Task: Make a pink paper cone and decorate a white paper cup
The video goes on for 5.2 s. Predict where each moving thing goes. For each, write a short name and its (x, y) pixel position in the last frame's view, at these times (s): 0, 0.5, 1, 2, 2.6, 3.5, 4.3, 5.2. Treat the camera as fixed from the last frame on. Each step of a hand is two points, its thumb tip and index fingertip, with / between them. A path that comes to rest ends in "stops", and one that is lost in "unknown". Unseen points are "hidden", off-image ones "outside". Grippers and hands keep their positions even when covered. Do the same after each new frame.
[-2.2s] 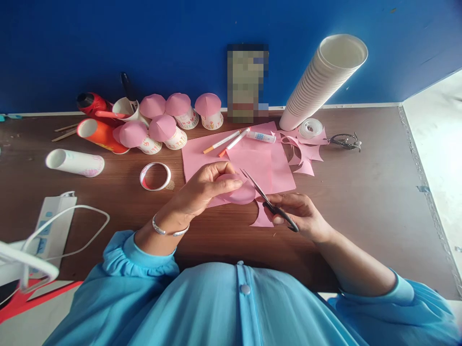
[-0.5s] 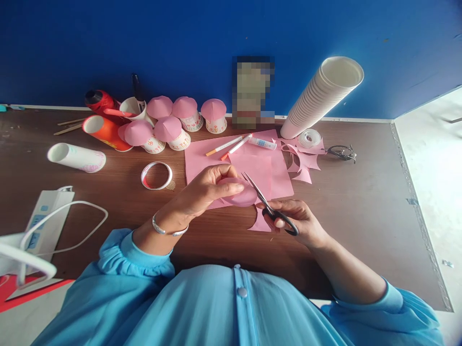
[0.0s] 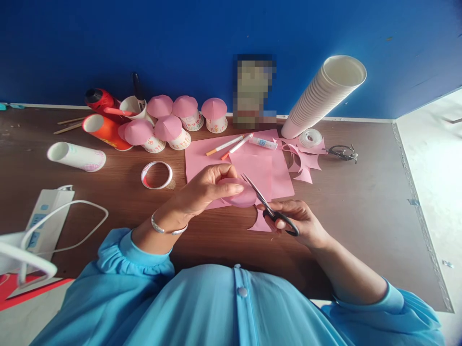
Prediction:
black-handled scissors: (269, 210) (269, 212) (267, 213) (265, 215) (264, 215) (263, 218) stops
pink paper cone: (239, 194) (237, 196) (236, 198) (233, 199) (231, 201) (230, 208) stops
left hand: (246, 188)/(229, 190) (245, 190)/(228, 191) (242, 192)/(226, 193) (239, 197)/(221, 192) (236, 199)/(222, 195) (231, 211)/(226, 207) (232, 211)/(227, 209) (231, 212)/(228, 211)
right hand: (275, 226)/(257, 210) (275, 229)/(257, 213) (273, 232)/(257, 213) (270, 234)/(253, 214) (268, 236)/(253, 216) (266, 230)/(254, 214) (268, 225)/(254, 213) (265, 229)/(252, 215)

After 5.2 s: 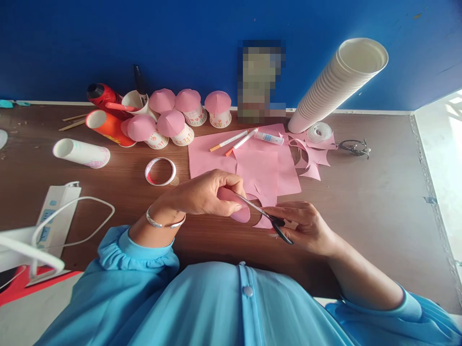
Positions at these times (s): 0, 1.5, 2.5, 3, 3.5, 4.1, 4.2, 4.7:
black-handled scissors: (269, 217) (269, 216) (237, 221) (231, 225) stops
pink paper cone: (236, 206) (236, 205) (207, 188) (214, 201) (225, 219) (211, 204) (210, 202) (212, 196)
left hand: (236, 209)/(234, 208) (236, 209)/(233, 209) (204, 177)/(194, 184) (218, 190)/(209, 197) (235, 210)/(225, 215) (209, 193)/(204, 195) (207, 191)/(202, 193) (209, 187)/(204, 190)
right hand: (272, 226)/(258, 213) (270, 225)/(258, 212) (246, 225)/(240, 218) (247, 219)/(245, 212) (225, 217)/(239, 215) (263, 209)/(259, 211) (278, 200)/(273, 200) (265, 191)/(263, 190)

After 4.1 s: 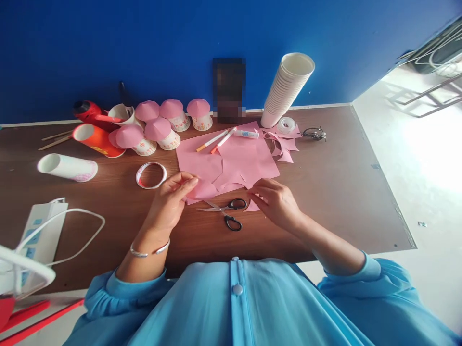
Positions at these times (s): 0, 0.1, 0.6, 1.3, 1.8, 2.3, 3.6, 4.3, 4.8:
pink paper cone: (203, 189) (202, 188) (203, 184) (213, 194) (215, 192) (215, 192) (212, 197) (214, 186) (210, 182)
left hand: (200, 179)/(196, 184) (198, 178)/(194, 183) (199, 175)/(195, 181) (214, 182)/(212, 189) (219, 184)/(216, 190) (219, 180)/(217, 188) (221, 179)/(213, 188) (215, 183)/(205, 192) (208, 178)/(211, 175)
right hand: (249, 192)/(246, 196) (260, 183)/(257, 185) (249, 179)/(248, 179) (212, 187)/(220, 189) (216, 181)/(224, 187) (219, 177)/(228, 185) (211, 193)/(222, 195) (221, 187)/(221, 189) (223, 180)/(226, 183)

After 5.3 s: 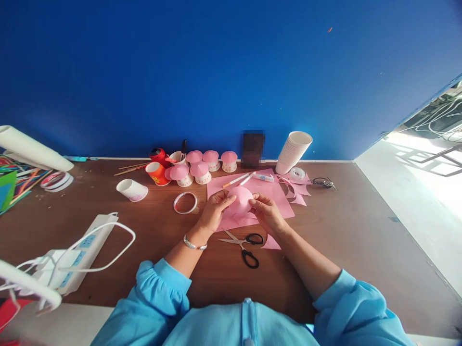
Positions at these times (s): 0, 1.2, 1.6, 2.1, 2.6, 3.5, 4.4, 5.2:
left hand: (236, 194)/(235, 198) (242, 210)/(244, 204) (238, 207)/(240, 202) (238, 205)/(241, 200) (235, 198)/(241, 196) (230, 193)/(230, 199) (227, 191)/(230, 200) (219, 186)/(224, 194)
right hand: (251, 199)/(251, 199) (249, 201)/(249, 197) (244, 202)/(242, 192) (246, 202)/(245, 194) (246, 200)/(244, 192) stops

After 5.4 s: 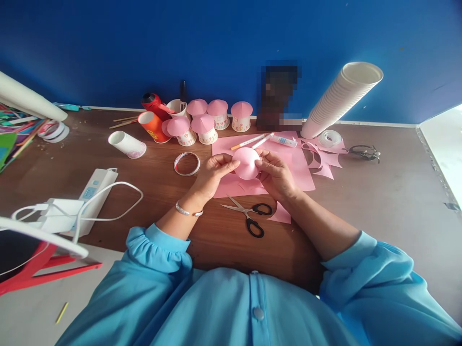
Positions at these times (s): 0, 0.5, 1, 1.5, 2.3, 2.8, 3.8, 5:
black-handled scissors: (248, 213) (248, 213) (248, 213) (248, 213) (248, 213) (248, 213) (247, 216) (243, 248)
pink paper cone: (246, 162) (206, 144) (213, 152) (214, 156) stops
pink paper sheet with cutouts: (264, 187) (264, 187) (264, 187) (264, 187) (264, 187) (264, 187) (268, 184) (277, 184)
left hand: (240, 161)/(236, 166) (198, 145)/(195, 149) (208, 150)/(203, 155) (216, 162)/(212, 147) (220, 165)/(214, 148) (218, 161)/(213, 148) (231, 186)/(240, 176) (242, 184)/(242, 201)
right hand: (256, 159)/(255, 154) (259, 156)/(258, 153) (256, 160)/(255, 157) (254, 161)/(253, 157) (253, 164)/(252, 160) (255, 162)/(253, 159) (250, 231)/(247, 220) (279, 197)/(270, 199)

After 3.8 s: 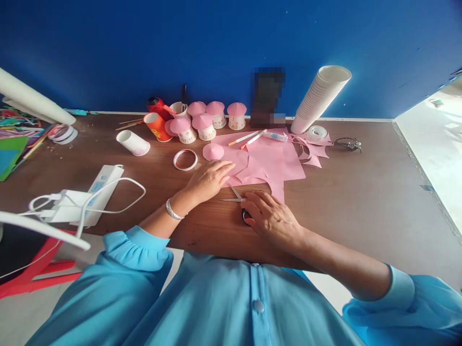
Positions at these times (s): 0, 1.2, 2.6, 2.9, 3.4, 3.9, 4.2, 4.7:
black-handled scissors: (244, 203) (241, 229) (241, 229) (241, 229) (240, 231) (274, 177) (255, 159) (254, 157)
pink paper sheet with cutouts: (261, 170) (268, 168) (309, 151) stops
left hand: (229, 176)/(237, 168) (238, 170)/(239, 188) (220, 196)/(230, 186) (220, 189)/(230, 179) (206, 194)/(217, 182) (237, 196)/(248, 175) (233, 246)/(252, 220) (277, 228)/(281, 197)
right hand: (247, 215)/(244, 206) (271, 182)/(264, 185) (273, 210)/(266, 190) (277, 193)/(272, 195) (246, 241)/(239, 225) (277, 191)/(264, 183) (261, 170)/(251, 164) (262, 170)/(253, 165)

